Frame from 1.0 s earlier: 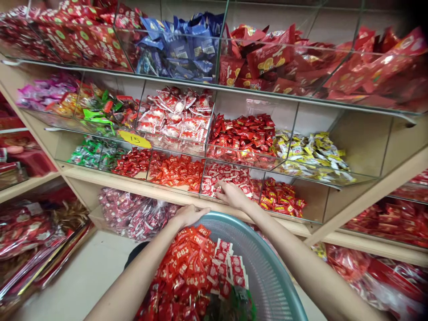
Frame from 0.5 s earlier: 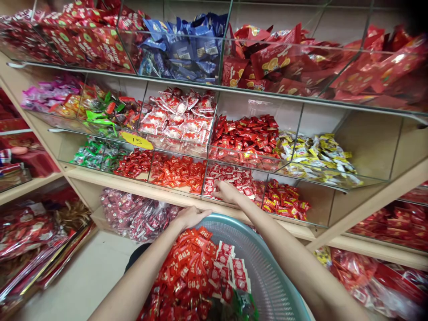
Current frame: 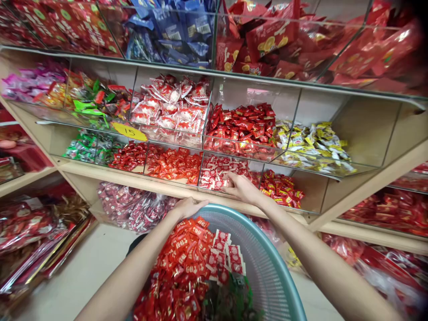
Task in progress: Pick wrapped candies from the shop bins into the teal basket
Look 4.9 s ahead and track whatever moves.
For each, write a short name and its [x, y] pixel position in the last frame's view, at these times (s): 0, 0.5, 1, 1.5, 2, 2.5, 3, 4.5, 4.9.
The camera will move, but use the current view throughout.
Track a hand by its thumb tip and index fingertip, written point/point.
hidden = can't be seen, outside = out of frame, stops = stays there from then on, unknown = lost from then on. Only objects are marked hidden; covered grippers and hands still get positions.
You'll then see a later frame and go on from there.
right hand: [223, 189]/[223, 183] [231, 272]/[225, 264] [224, 256]/[218, 250] unknown

